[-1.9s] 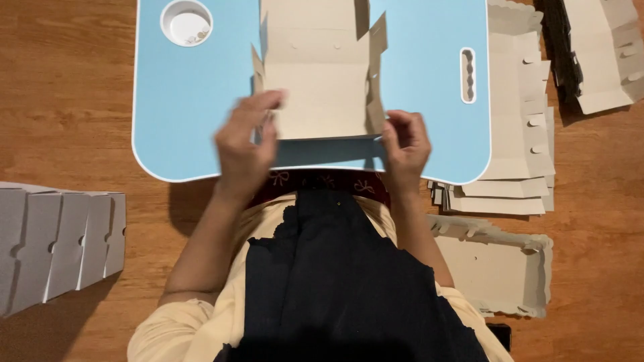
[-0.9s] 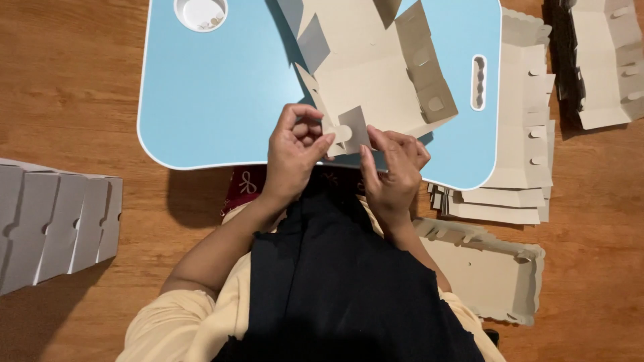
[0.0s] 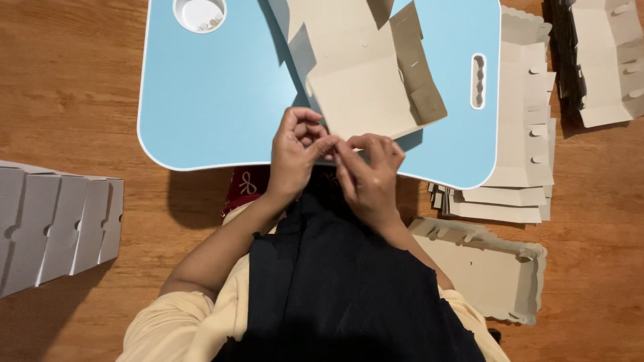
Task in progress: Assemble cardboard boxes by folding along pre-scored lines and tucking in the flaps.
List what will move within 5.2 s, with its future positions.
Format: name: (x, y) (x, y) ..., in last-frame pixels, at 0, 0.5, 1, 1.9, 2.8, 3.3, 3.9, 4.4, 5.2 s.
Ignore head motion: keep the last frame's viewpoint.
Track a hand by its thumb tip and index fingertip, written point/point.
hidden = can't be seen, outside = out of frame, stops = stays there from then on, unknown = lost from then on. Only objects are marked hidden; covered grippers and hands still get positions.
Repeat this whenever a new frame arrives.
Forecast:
white cardboard box: (360, 66) (351, 75) (332, 86) (332, 80) (322, 74) (321, 74) (322, 74) (325, 77) (378, 85)
left hand: (337, 137)/(319, 119) (278, 97)/(262, 88) (414, 27)/(403, 21) (360, 41)/(383, 46) (359, 94)/(370, 86) (366, 95)/(372, 87) (375, 104)/(379, 101) (242, 53)/(240, 46) (313, 114)/(310, 98)
right hand: (337, 155)/(337, 145) (448, 97)/(449, 80) (396, 116)/(389, 118) (403, 89)/(414, 69) (386, 94)/(398, 75) (386, 89)/(394, 84) (385, 91)/(383, 88) (409, 93)/(412, 84) (338, 108)/(334, 92)

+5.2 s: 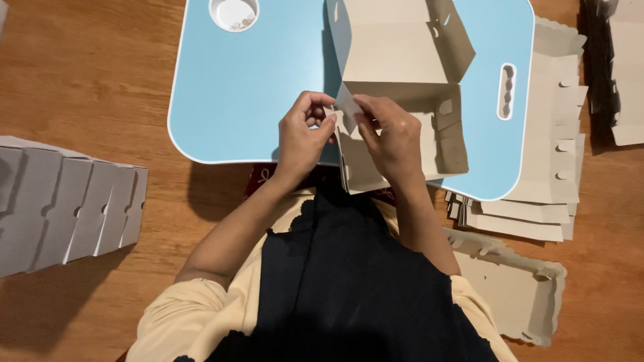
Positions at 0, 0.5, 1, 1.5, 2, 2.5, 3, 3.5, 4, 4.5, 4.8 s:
white cardboard box: (401, 93) (398, 95) (397, 94) (396, 94) (399, 95) (393, 92) (386, 100) (404, 86) (403, 75) (429, 76) (376, 69)
left hand: (333, 117)/(331, 102) (335, 121)/(332, 104) (338, 122)/(334, 105) (341, 120)/(335, 104) (342, 116)/(331, 98) (314, 96)/(302, 69) (347, 57)/(319, 31) (346, 65)/(357, 22) (366, 101)/(383, 72) (443, 75)/(456, 82) (434, 87)/(438, 86)
right hand: (359, 113)/(356, 97) (366, 127)/(361, 106) (365, 124)/(358, 109) (362, 124)/(355, 113) (346, 128)/(349, 110) (376, 128)/(371, 94) (451, 120)/(444, 103) (468, 76)/(506, 34) (429, 107)/(475, 85) (427, 119)/(458, 109) (461, 106)/(456, 98)

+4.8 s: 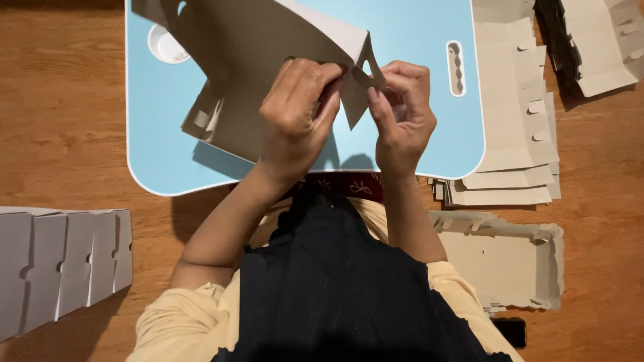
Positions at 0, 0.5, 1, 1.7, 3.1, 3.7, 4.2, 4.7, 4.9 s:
white cardboard box: (267, 70) (268, 68) (268, 69) (273, 73) (326, 102) (330, 90) (329, 88) (323, 88) (322, 87)
left hand: (339, 75)/(340, 74) (335, 65)/(338, 67) (340, 74)/(336, 73) (342, 93)/(347, 77) (258, 124)/(256, 106) (266, 120)/(273, 115) (272, 119)/(279, 115) (275, 110)/(278, 105) (278, 107)/(279, 106)
right hand: (374, 88)/(370, 81) (374, 80)/(368, 72) (370, 79)/(364, 76) (354, 88)/(357, 84) (290, 134)/(300, 116) (305, 107)/(307, 114) (305, 107)/(300, 104) (302, 107)/(296, 99) (300, 109)/(295, 99)

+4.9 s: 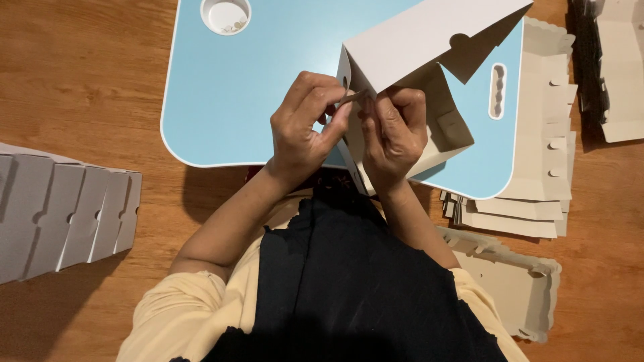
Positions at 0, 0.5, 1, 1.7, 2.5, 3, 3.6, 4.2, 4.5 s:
white cardboard box: (414, 85) (413, 82) (410, 78) (401, 71) (403, 68) (405, 73) (403, 71) (408, 78) (408, 80)
right hand: (370, 103)/(366, 92) (369, 98)/(370, 91) (374, 98)/(378, 101) (381, 101)/(383, 92) (382, 98)/(381, 94) (391, 104)/(382, 104) (376, 101)/(376, 97) (371, 103)/(374, 99) (363, 107)/(362, 92)

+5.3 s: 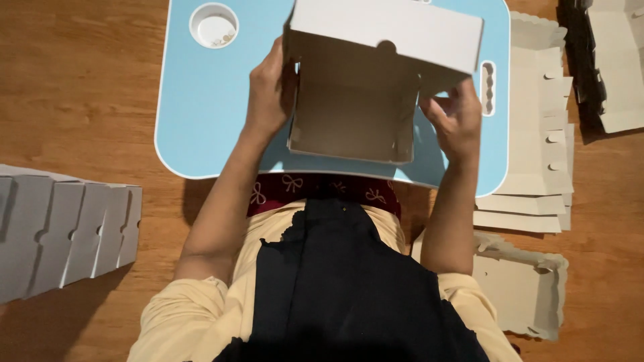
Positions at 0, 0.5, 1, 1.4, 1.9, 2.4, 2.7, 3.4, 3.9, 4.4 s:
white cardboard box: (362, 80) (355, 98) (349, 103) (350, 102) (348, 98) (350, 96) (348, 95) (330, 107) (224, 98) (69, 79)
left hand: (290, 61)/(301, 30) (283, 69)/(297, 39) (237, 99)/(289, 49) (306, 113)/(303, 73) (299, 116)/(301, 80) (297, 115)/(300, 79) (292, 115)/(299, 78) (280, 131)/(264, 95) (190, 134)/(167, 103) (102, 109)/(83, 86)
right hand: (423, 94)/(436, 71) (421, 90)/(423, 63) (436, 121)/(419, 68) (399, 139)/(399, 109) (388, 145)/(390, 113) (314, 141)/(325, 107) (328, 120)/(354, 79) (357, 163)/(397, 103) (301, 131)/(317, 80) (187, 55)/(173, 28)

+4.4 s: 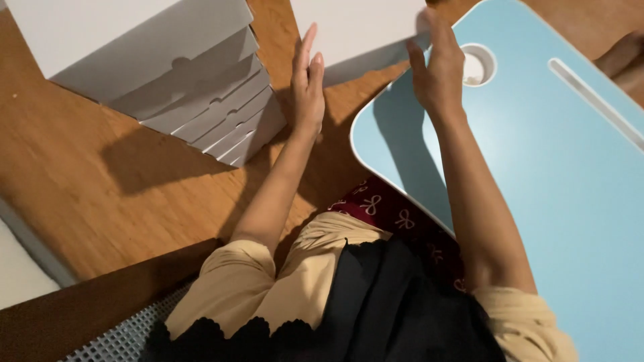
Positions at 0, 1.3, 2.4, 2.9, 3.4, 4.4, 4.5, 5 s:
white cardboard box: (362, 30) (231, 81) outside stops
flat cardboard box blank: outside outside outside outside outside outside outside (613, 343)
left hand: (317, 56)/(312, 28) (246, 118)/(247, 90) (178, 104)/(109, 97) (360, 94)/(341, 52) (509, 143)/(521, 89) (549, 218)/(572, 184) (574, 216)/(581, 183) (453, 136)/(496, 80)
right hand: (415, 40)/(424, 10) (301, 61)/(302, 63) (266, 75)/(277, 36) (512, 95)/(539, 79) (532, 158)/(543, 173) outside outside (452, 266)/(460, 238)

